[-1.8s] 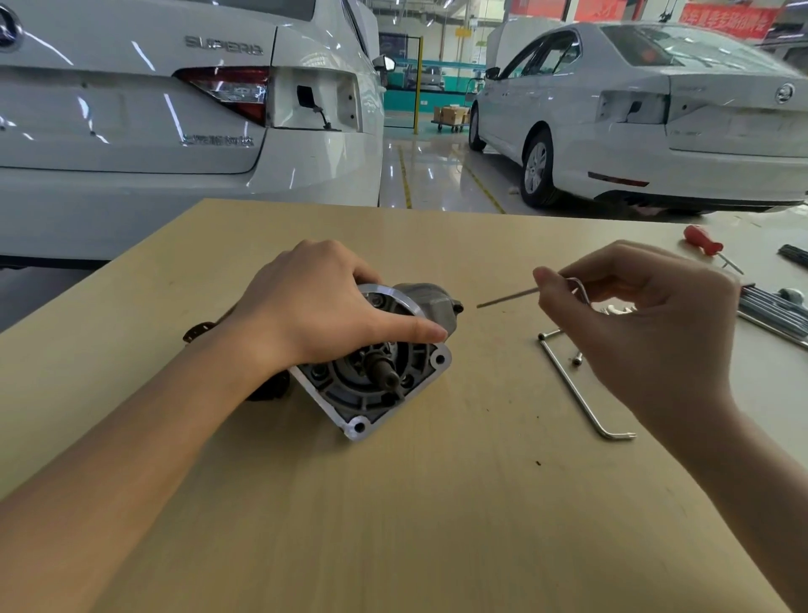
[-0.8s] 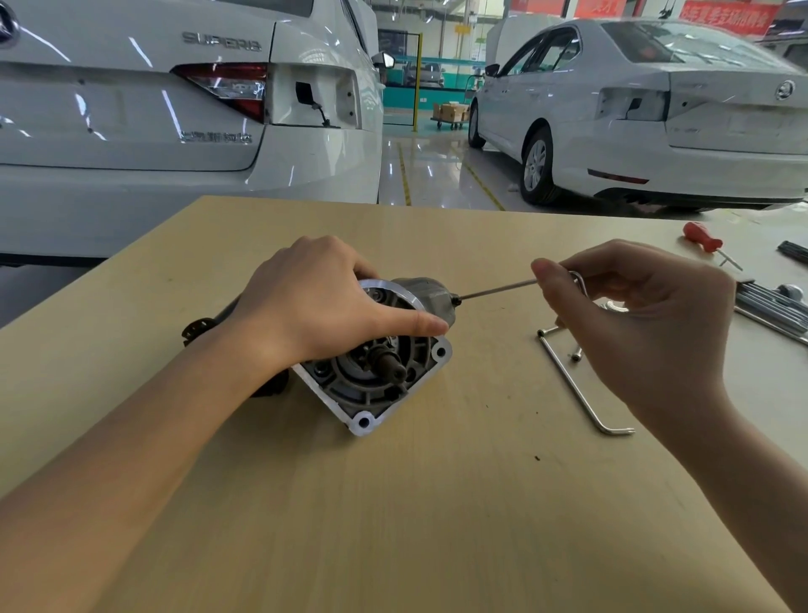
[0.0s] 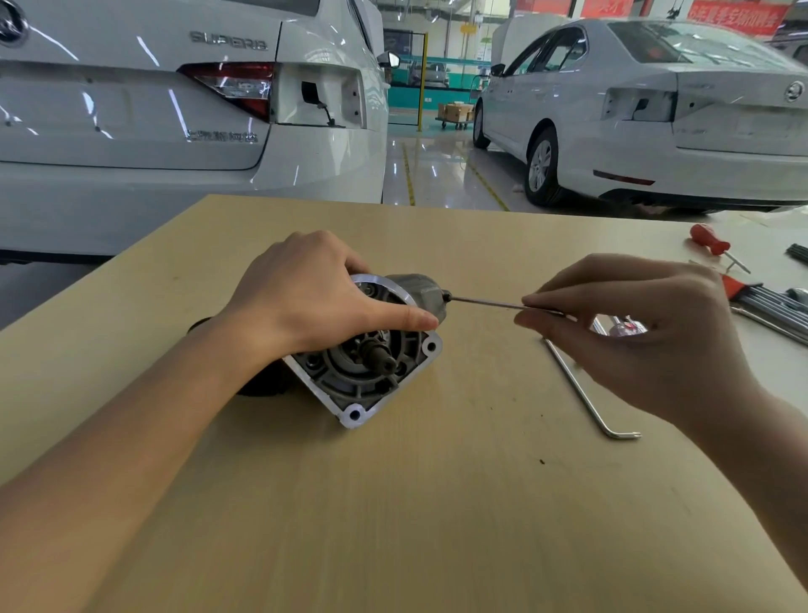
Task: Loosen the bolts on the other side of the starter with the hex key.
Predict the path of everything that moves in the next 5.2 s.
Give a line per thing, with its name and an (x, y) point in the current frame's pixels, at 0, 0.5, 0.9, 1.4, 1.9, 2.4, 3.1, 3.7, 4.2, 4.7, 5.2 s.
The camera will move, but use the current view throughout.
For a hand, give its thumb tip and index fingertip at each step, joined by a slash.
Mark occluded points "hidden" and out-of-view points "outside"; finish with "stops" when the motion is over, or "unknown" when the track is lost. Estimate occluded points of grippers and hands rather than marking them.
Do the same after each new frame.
small silver hex key: (508, 306) (505, 291) (504, 287) (505, 287) (506, 273) (503, 270) (508, 286) (507, 278) (506, 275) (505, 271) (530, 281)
right hand: (525, 311)/(525, 303) (547, 278)/(544, 295) (554, 279)/(526, 252) (541, 277)/(541, 275) (544, 269)/(556, 275) (544, 272)/(545, 268) (550, 270)/(544, 250) (553, 266)/(550, 236) (543, 269)/(555, 240) (539, 276)/(539, 237) (566, 262)/(570, 238)

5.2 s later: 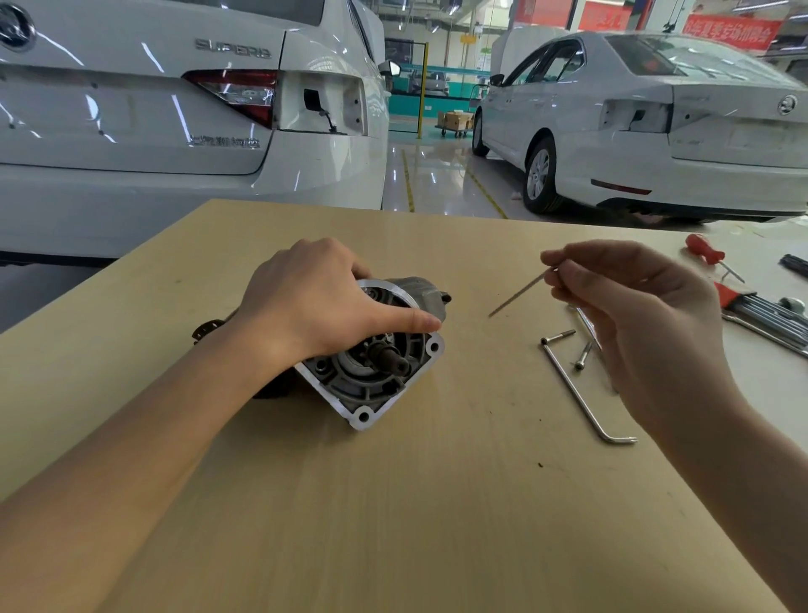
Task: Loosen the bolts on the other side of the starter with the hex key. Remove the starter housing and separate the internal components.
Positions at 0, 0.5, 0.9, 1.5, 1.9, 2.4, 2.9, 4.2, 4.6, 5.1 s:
small silver hex key: (528, 287) hidden hidden hidden hidden hidden hidden hidden (571, 384) (560, 399)
thin black bolt: (447, 298) (447, 298) (454, 305) (464, 309) (513, 296) (576, 356) hidden hidden hidden hidden
cast aluminium starter housing: (377, 349) (372, 346) (372, 349) (379, 350) (387, 350) (395, 349) (383, 349) (406, 471) (554, 251) (513, 298)
starter drive and solenoid assembly: (386, 358) (375, 361) (371, 365) (371, 365) (376, 364) (374, 364) (377, 365) (396, 333) (399, 339) (396, 344)
left hand: (456, 318)/(377, 316) (458, 327)/(402, 314) (455, 328)/(406, 311) (458, 329)/(411, 311) (458, 326)/(410, 313) (458, 332)/(417, 307) (457, 321)/(407, 313) (391, 288)/(418, 305) (389, 284)/(420, 304) (378, 265)/(415, 286)
right hand: (562, 269)/(566, 246) (502, 312)/(467, 305) (470, 320)/(456, 307) (469, 320)/(469, 314) (525, 281)/(528, 290) (588, 334)/(577, 348) (431, 405)/(431, 284) (424, 480)/(427, 367) (536, 269)/(536, 283) (533, 293)/(485, 316)

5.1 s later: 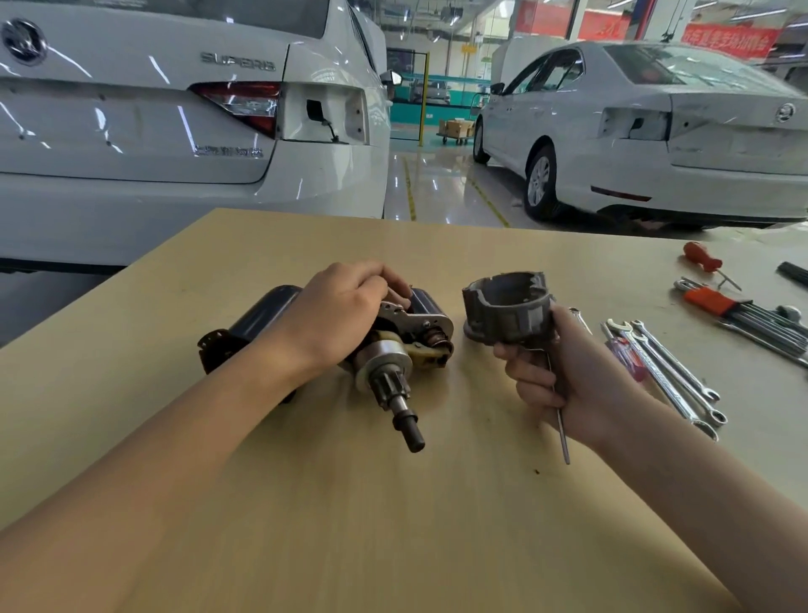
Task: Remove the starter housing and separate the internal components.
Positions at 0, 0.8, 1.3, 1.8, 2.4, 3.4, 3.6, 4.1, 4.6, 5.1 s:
small silver hex key: (558, 407) (587, 395) (527, 387) (535, 400) stops
starter drive and solenoid assembly: (396, 353) (403, 361) (407, 362) (408, 362) (398, 354) (396, 332) (397, 334) (424, 343) (437, 316) (413, 295)
left hand: (379, 276)/(414, 297) (434, 318)/(423, 291) (436, 327)/(422, 278) (435, 325)/(433, 278) (415, 301)/(427, 331) (378, 304)/(392, 313) (384, 297)/(407, 310) (390, 282)/(401, 296) (361, 258)/(363, 243) (384, 218)/(437, 255)
right hand: (531, 302)/(483, 325) (542, 309)/(535, 314) (528, 342)/(514, 334) (494, 337)/(488, 329) (463, 385)/(447, 312) (450, 378)/(437, 292) (439, 377)/(437, 296) (399, 380)/(453, 362) (416, 388)/(459, 340) (463, 375)/(462, 305)

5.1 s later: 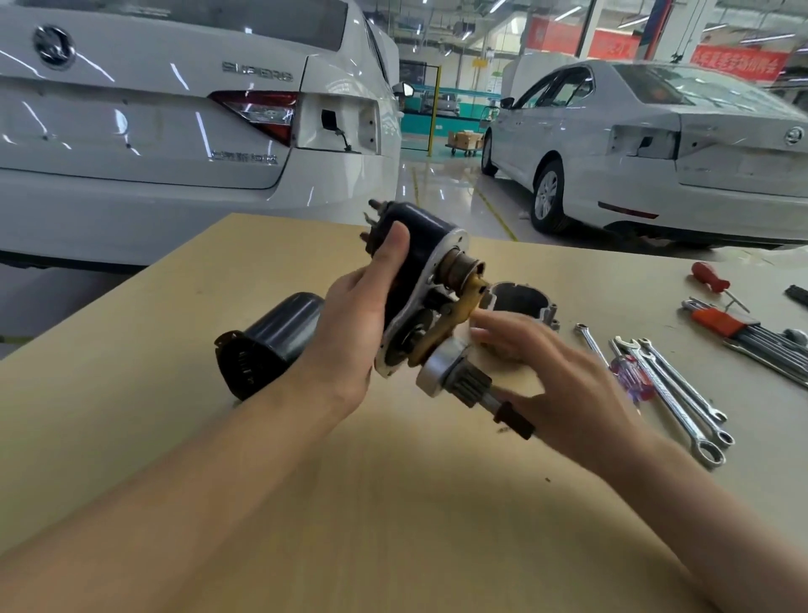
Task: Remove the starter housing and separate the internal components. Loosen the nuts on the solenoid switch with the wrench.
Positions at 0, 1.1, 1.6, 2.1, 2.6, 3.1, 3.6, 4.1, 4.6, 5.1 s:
starter drive and solenoid assembly: (427, 306) (466, 326) (446, 370) (454, 370) (449, 364) (431, 352) (450, 365) (449, 364) (440, 362) (441, 361)
large silver combination wrench: (670, 402) (670, 402) (670, 402) (669, 400) (688, 318) (623, 265) (584, 343) (569, 355) (564, 301) (592, 287)
left hand: (404, 233)/(452, 268) (492, 353)/(457, 287) (462, 382)/(459, 327) (468, 396)/(477, 335) (454, 405)/(483, 311) (315, 213)/(403, 246) (466, 431)/(493, 330) (467, 390)/(462, 330) (456, 394)/(458, 326) (459, 396)/(460, 327)
right hand: (472, 386)/(474, 318) (474, 363)/(496, 275) (489, 397)/(487, 305) (660, 408)/(690, 412) (675, 319)/(698, 363) (669, 244)/(657, 264) (625, 294)/(618, 333) (612, 318)/(602, 346) (549, 278)/(553, 278) (582, 261)/(552, 288)

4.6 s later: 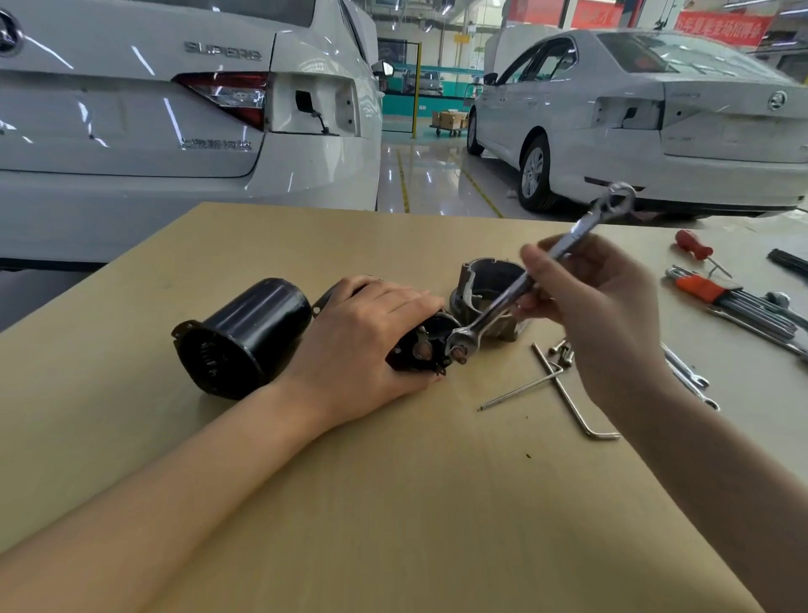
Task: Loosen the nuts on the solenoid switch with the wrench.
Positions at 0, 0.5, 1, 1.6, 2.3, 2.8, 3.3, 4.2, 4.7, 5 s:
large silver combination wrench: (540, 272) (568, 254) (584, 254) (565, 268) (533, 315) (541, 318) (538, 293) (552, 310) (533, 319) (526, 255)
right hand: (526, 249)/(530, 250) (560, 230)/(529, 260) (558, 239)/(533, 262) (551, 246)/(534, 280) (516, 293)/(509, 315) (520, 308)/(520, 314) (517, 276)/(508, 298) (533, 302)/(538, 312) (512, 310)/(502, 320) (492, 275)/(474, 271)

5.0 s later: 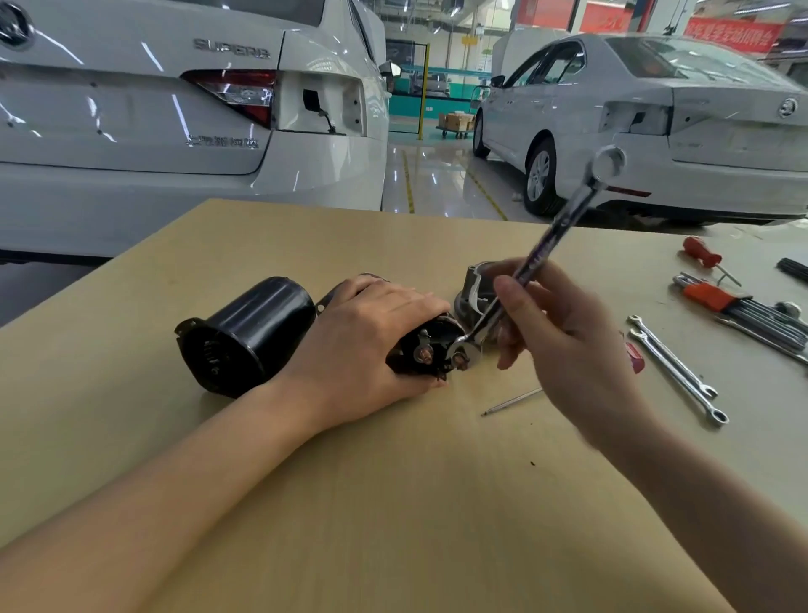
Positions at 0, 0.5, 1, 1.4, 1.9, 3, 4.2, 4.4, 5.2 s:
large silver combination wrench: (535, 259) (578, 272) (589, 295) (581, 322) (557, 338) (585, 235) (567, 338) (568, 361) (542, 392)
right hand: (499, 278)/(481, 274) (561, 249)/(545, 275) (534, 281)/(551, 295) (533, 280)/(551, 317) (519, 300)/(534, 329) (541, 268)/(519, 255) (523, 287)/(497, 278) (510, 302)/(479, 313) (480, 361)/(481, 391)

